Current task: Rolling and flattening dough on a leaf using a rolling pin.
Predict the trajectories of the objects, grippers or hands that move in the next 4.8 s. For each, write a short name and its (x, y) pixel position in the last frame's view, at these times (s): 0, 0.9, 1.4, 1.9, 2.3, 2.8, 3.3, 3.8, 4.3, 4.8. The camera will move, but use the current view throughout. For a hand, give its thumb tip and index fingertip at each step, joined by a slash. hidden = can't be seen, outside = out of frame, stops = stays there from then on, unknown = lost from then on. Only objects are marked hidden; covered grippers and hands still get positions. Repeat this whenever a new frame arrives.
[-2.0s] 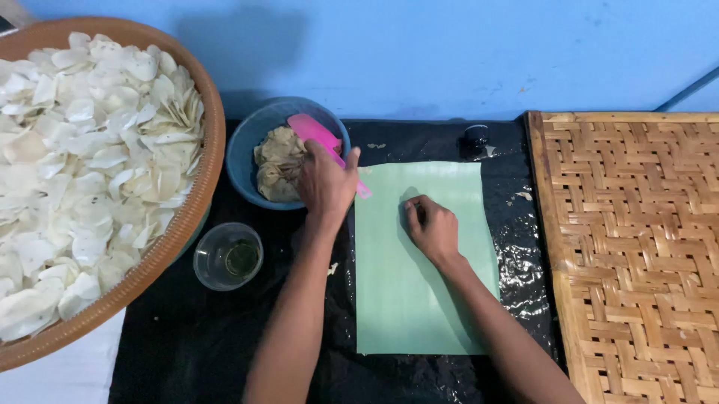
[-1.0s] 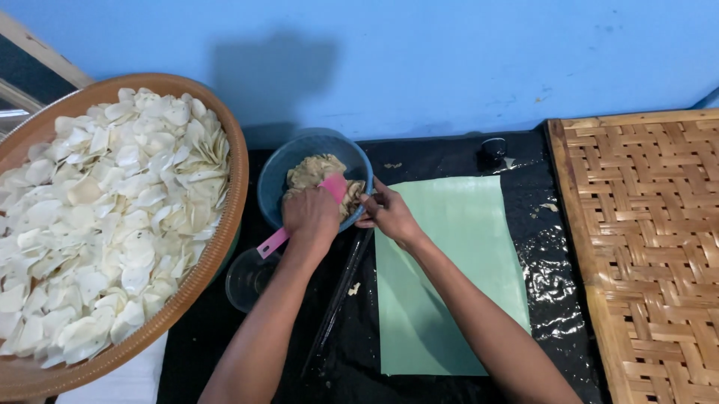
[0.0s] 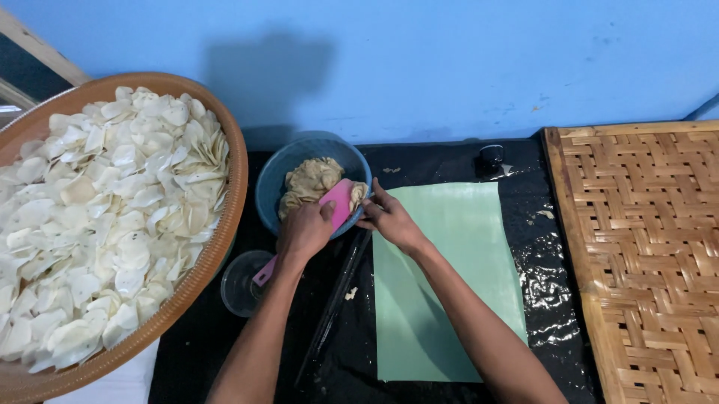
pink spatula: (310, 227) (315, 227) (312, 226) (315, 204) (309, 199) stops
green leaf sheet: (447, 281) (447, 281) (447, 281) (447, 281) (440, 272) (449, 241) (457, 230) stops
black rolling pin: (335, 302) (335, 302) (335, 302) (335, 302) (337, 255) (357, 260) (361, 255) (361, 255) (367, 259) (360, 256)
portion of beige dough: (358, 195) (366, 202) (383, 197) (386, 249) (378, 257) (400, 228) (409, 218) (402, 250) (400, 260) (400, 260)
small round black cutter: (491, 158) (491, 158) (491, 158) (491, 158) (491, 158) (491, 158) (491, 158) (491, 158) (505, 134) hidden
left hand: (333, 202)/(324, 220) (331, 208)/(326, 223) (335, 212)/(322, 215) (322, 202)/(309, 178) (349, 243)/(332, 223) (365, 288)/(339, 264) (370, 285)/(345, 263) (373, 288)/(346, 266) (379, 290)/(352, 267) (373, 285)/(344, 261)
right hand: (367, 199)/(373, 178) (361, 208)/(376, 175) (382, 203)/(383, 194) (412, 259)/(397, 244) (407, 280)/(409, 235) (427, 237)/(421, 213) (432, 225)/(432, 205) (427, 274)/(429, 239) (494, 137)/(519, 123) (520, 177)/(547, 142)

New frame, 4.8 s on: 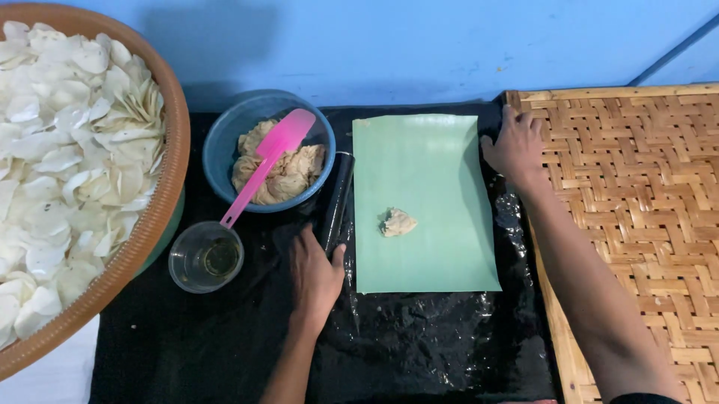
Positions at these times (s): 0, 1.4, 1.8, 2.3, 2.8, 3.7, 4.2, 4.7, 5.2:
black rolling pin: (331, 219) (395, 243) (399, 253) (399, 245) (398, 252) (404, 264) (406, 246) (405, 263) (409, 249)
left hand: (341, 248)/(309, 225) (372, 265)/(377, 231) (366, 280)/(380, 242) (390, 246)/(368, 214) (391, 262)/(370, 224) (381, 283)/(379, 252) (393, 238)/(373, 209) (389, 285)/(374, 250) (374, 283)/(368, 252)
right hand: (484, 140)/(513, 106) (423, 246)/(427, 225) (422, 265)/(430, 226) (420, 236)/(425, 202) (419, 241)/(425, 207) (427, 274)/(438, 237) (426, 226)/(432, 198) (428, 273)/(442, 236) (437, 301)/(431, 280)

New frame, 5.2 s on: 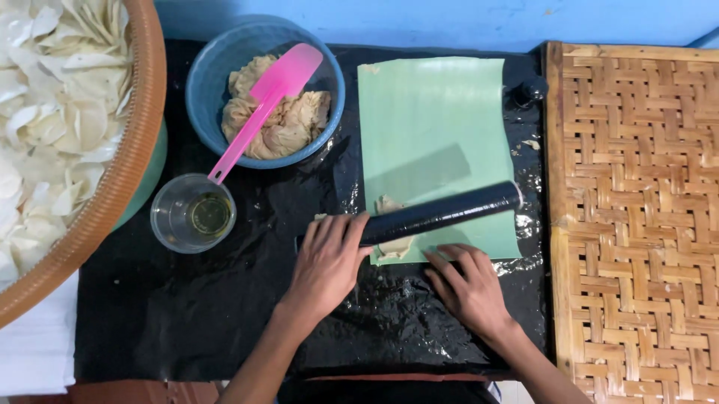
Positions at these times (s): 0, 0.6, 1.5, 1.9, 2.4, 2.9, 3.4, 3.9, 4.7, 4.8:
green leaf sheet: (436, 158) (438, 158) (438, 158) (438, 158) (438, 158) (445, 158) (442, 178) stops
black rolling pin: (412, 220) (414, 244) (415, 236) (414, 215) (417, 206) (418, 229) (419, 235) (417, 215) (413, 205) (414, 205)
left hand: (369, 251)/(366, 217) (385, 264)/(377, 226) (384, 254)/(374, 222) (385, 233)/(375, 199) (397, 185)/(369, 142) (378, 245)/(377, 214) (384, 255)/(380, 222) (392, 177)/(365, 137) (379, 222)/(378, 190) (380, 220)/(378, 188)
right hand: (433, 271)/(430, 250) (431, 251)/(434, 216) (425, 239)/(439, 203) (424, 210)/(431, 178) (431, 176)/(436, 144) (445, 269)/(437, 246) (438, 251)/(436, 220) (421, 179)/(421, 147) (431, 202)/(442, 175) (430, 201)/(441, 170)

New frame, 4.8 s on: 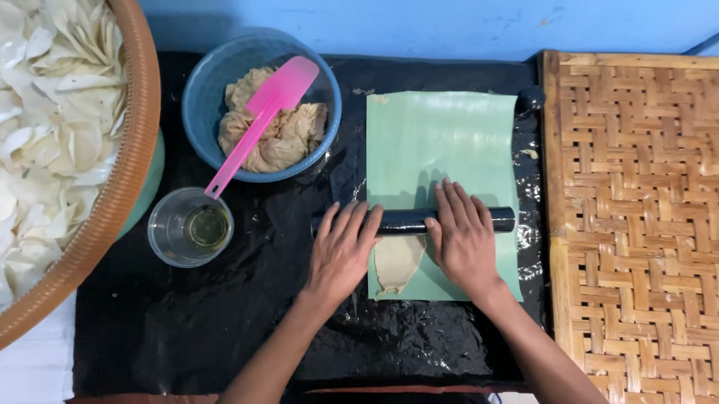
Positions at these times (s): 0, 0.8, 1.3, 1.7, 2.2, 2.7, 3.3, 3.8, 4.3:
black rolling pin: (413, 222) (416, 204) (416, 221) (415, 252) (415, 228) (416, 251) (417, 219) (422, 192) (418, 200)
left hand: (379, 238)/(377, 206) (382, 217)/(379, 186) (384, 238)/(378, 194) (379, 290)/(375, 254) (396, 222)/(371, 184) (388, 266)/(378, 223) (391, 200)/(369, 164) (398, 136)/(381, 105) (388, 222)/(376, 194)
right hand: (429, 218)/(440, 186) (440, 177)/(447, 157) (436, 218)/(451, 181) (443, 277)/(451, 241) (435, 217)/(447, 181) (431, 255)/(450, 214) (425, 198)/(432, 163) (442, 123)/(450, 104) (418, 293)/(425, 260)

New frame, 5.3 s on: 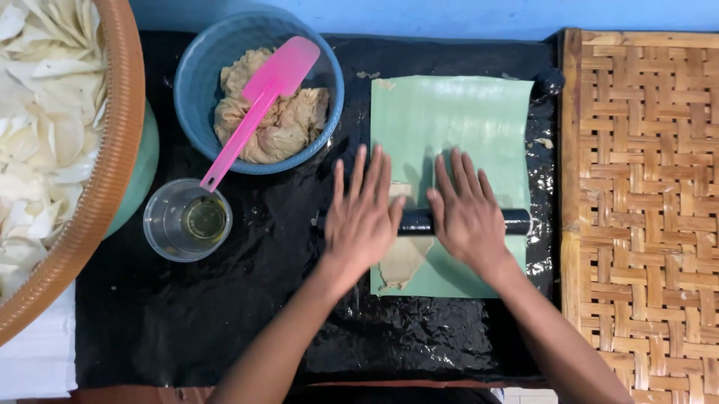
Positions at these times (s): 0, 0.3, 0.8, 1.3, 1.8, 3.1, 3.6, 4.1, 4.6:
black rolling pin: (424, 222) (419, 238) (424, 230) (422, 221) (423, 206) (421, 192) (427, 152) (415, 205) (425, 218)
left hand: (403, 197)/(383, 155) (404, 245)/(383, 196) (401, 224)/(382, 183) (403, 218)/(382, 174) (396, 203)/(376, 166) (369, 214)/(378, 184) (400, 141)/(377, 103) (383, 225)/(381, 190) (400, 209)/(380, 164)
right hand: (432, 190)/(444, 154) (430, 232)/(449, 193) (435, 223)/(448, 186) (430, 208)/(445, 170) (425, 211)/(437, 174) (432, 204)/(437, 172) (423, 124)/(434, 85) (427, 93)/(433, 52) (441, 191)/(464, 148)

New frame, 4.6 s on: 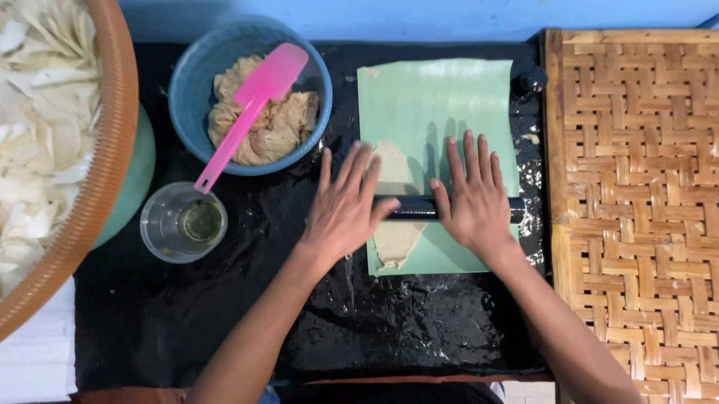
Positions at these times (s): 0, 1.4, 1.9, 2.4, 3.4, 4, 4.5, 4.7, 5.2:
black rolling pin: (419, 208) (422, 250) (421, 225) (421, 228) (418, 281) (419, 306) (431, 324) (440, 324) (440, 310)
tiny dough scrap: hidden hidden hidden hidden hidden hidden (409, 317) (417, 317) (426, 262)
left hand: (395, 199)/(373, 156) (385, 279)/(377, 240) (394, 190)/(374, 150) (393, 210)/(372, 170) (379, 321)/(377, 282) (368, 330)/(358, 308) (381, 331)/(380, 320) (390, 329)/(388, 320) (389, 327)/(393, 304)
right hand: (434, 181)/(456, 138) (442, 272)/(452, 235) (437, 194)/(457, 155) (439, 209)/(458, 173) (448, 315)/(455, 280) (451, 322)/(456, 303) (420, 313)/(416, 295) (428, 316)/(425, 296) (446, 266)/(431, 250)

